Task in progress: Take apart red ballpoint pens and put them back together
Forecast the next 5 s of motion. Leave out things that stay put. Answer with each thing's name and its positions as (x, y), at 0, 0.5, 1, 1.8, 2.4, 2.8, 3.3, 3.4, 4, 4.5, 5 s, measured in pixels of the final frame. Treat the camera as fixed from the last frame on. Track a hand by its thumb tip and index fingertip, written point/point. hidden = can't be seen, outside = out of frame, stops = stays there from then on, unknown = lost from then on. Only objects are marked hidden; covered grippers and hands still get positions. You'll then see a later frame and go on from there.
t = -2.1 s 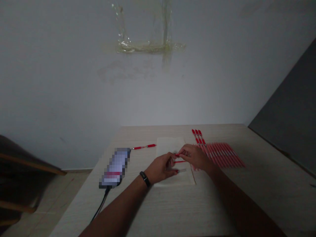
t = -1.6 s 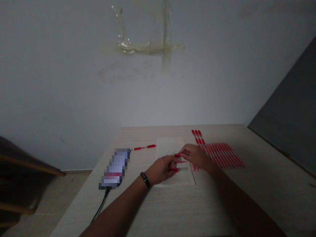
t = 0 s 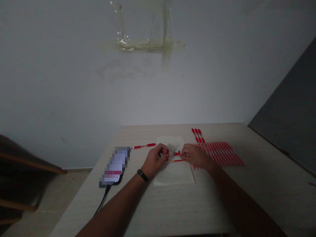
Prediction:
right hand: (182, 157)/(182, 159) (182, 158)/(182, 159) (182, 155)/(183, 154) (185, 150)/(185, 149) (183, 151)/(183, 150) (183, 150)/(185, 154) (183, 149)/(185, 156) (183, 150)/(183, 153) (182, 150)/(185, 156) (181, 151)/(186, 158) (183, 148)/(182, 148)

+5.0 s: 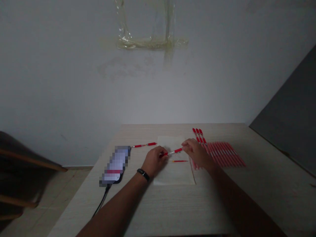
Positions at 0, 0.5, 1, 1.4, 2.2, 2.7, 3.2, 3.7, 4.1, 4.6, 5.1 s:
clear pen barrel with red clip: (168, 154) (168, 155) (168, 157) (164, 149) (162, 148) (162, 150) (166, 152) stops
red pen grip section: (178, 151) (178, 153) (179, 154) (173, 142) (170, 140) (173, 148) (176, 149) (175, 149) (173, 146) (173, 149) (174, 151)
red ink refill: (180, 161) (180, 161) (182, 164) (181, 164) (185, 142) (184, 145) (182, 148) hidden hidden hidden hidden
small pen spring: hidden hidden (177, 155) (177, 155) (177, 155) (177, 155) (177, 155) (177, 155) (178, 155) (180, 146) (180, 150)
left hand: (167, 157)/(167, 157) (168, 157)/(167, 158) (168, 158)/(168, 159) (164, 151)/(164, 151) (162, 151)/(163, 150) (162, 152)/(163, 151) (165, 154)/(167, 153) (167, 156)/(170, 152) stops
right hand: (184, 148)/(183, 148) (183, 158)/(180, 149) (185, 160)/(181, 151) (184, 164)/(185, 162) (189, 143)/(186, 143) (188, 143)/(185, 144) (184, 149)/(184, 148) (180, 152)/(179, 149) (178, 157)/(178, 156) (184, 147)/(183, 148) (182, 149)/(182, 150)

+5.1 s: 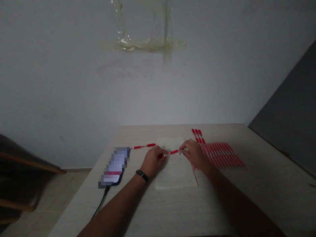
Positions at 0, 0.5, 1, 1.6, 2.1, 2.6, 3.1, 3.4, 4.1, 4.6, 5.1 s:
right hand: (181, 150)/(181, 151) (181, 152)/(179, 149) (180, 152)/(177, 149) (179, 155)/(179, 151) (182, 158)/(180, 153) (183, 149)/(182, 148) (181, 152)/(180, 151) (180, 151)/(181, 152) (181, 148)/(184, 155) (181, 150)/(183, 155) (181, 150)/(184, 157)

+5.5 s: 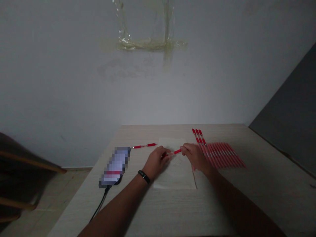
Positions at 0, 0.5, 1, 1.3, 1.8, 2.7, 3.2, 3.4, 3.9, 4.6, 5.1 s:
clear pen barrel with red clip: (168, 156) (168, 158) (167, 156) (161, 151) (169, 152) (169, 151) (170, 152) (170, 152) (183, 146) (185, 147) (182, 148)
red pen grip section: (177, 151) (177, 154) (175, 146) (173, 154) (155, 150) (155, 150) (156, 151) (156, 151) (170, 151) (178, 155) (175, 156)
silver pen tip cone: hidden hidden (178, 142) (177, 156) (150, 148) (149, 150) (150, 151) (150, 151) (161, 154) (175, 158) (171, 159)
left hand: (171, 156)/(171, 155) (170, 159)/(169, 160) (172, 156)/(169, 156) (170, 153)/(166, 152) (170, 153)/(168, 152) (170, 152)/(168, 152) (171, 153)/(168, 152) (171, 154)/(169, 153) (171, 153)/(168, 153) (172, 171)/(172, 156) (172, 171)/(172, 155)
right hand: (182, 148)/(185, 156) (181, 150)/(185, 157) (184, 146)/(182, 151) (180, 163)/(178, 158) (179, 154)/(179, 155) (180, 152)/(177, 153) (181, 152)/(177, 153) (179, 155)/(175, 153) (185, 145)/(183, 144) (181, 150)/(180, 151) (180, 151)/(180, 152)

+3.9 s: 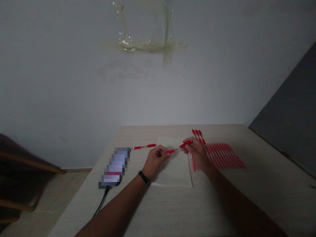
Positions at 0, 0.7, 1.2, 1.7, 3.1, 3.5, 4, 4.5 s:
clear pen barrel with red clip: (183, 146) (185, 147) (182, 149) (185, 148) (173, 148) (172, 148) (173, 150) (176, 148)
red pen grip section: (170, 152) (178, 155) (175, 157) (179, 157) (158, 148) (158, 147) (158, 148) (160, 149)
silver pen tip cone: (161, 154) (175, 159) (171, 159) (177, 161) (152, 148) (152, 147) (153, 148) (155, 151)
left hand: (171, 154)/(168, 154) (172, 171)/(172, 156) (172, 171)/(172, 156) (172, 171)/(172, 156) (165, 147)/(168, 147) stops
right hand: (185, 146)/(183, 144) (181, 150)/(180, 152) (180, 152)/(180, 153) (182, 151)/(182, 153) (182, 149)/(181, 149) (182, 150)/(181, 149) (181, 152)/(181, 151) (182, 150)/(181, 148)

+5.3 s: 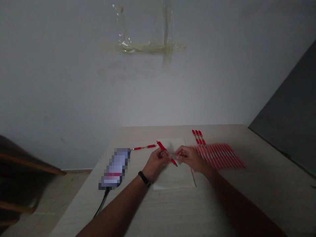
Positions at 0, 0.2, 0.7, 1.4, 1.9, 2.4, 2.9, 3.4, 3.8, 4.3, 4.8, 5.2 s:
clear pen barrel with red clip: (163, 149) (160, 147) (166, 144) (192, 135) (206, 134) (206, 135) stops
red pen grip section: (173, 162) (173, 157) (177, 150) (201, 137) (205, 139) (209, 141) (206, 141) stops
left hand: (173, 157)/(169, 156) (171, 154)/(167, 154) (171, 152)/(169, 151) (172, 154)/(171, 153) (173, 156)/(171, 154) (173, 157)/(172, 155) (174, 158)/(173, 157) (174, 158)/(173, 157) (174, 158)/(173, 157) (175, 158)/(174, 157) (164, 156)/(165, 155) (151, 154)/(153, 146)
right hand: (176, 157)/(177, 156) (174, 161)/(175, 161) (180, 153)/(179, 154) (202, 136)/(204, 141) (215, 135)/(217, 140) (210, 142)/(212, 145) (208, 144)/(211, 147) (210, 144)/(209, 144) (210, 143)/(208, 144) (210, 142)/(208, 143) (186, 150)/(186, 153) (179, 159)/(179, 161)

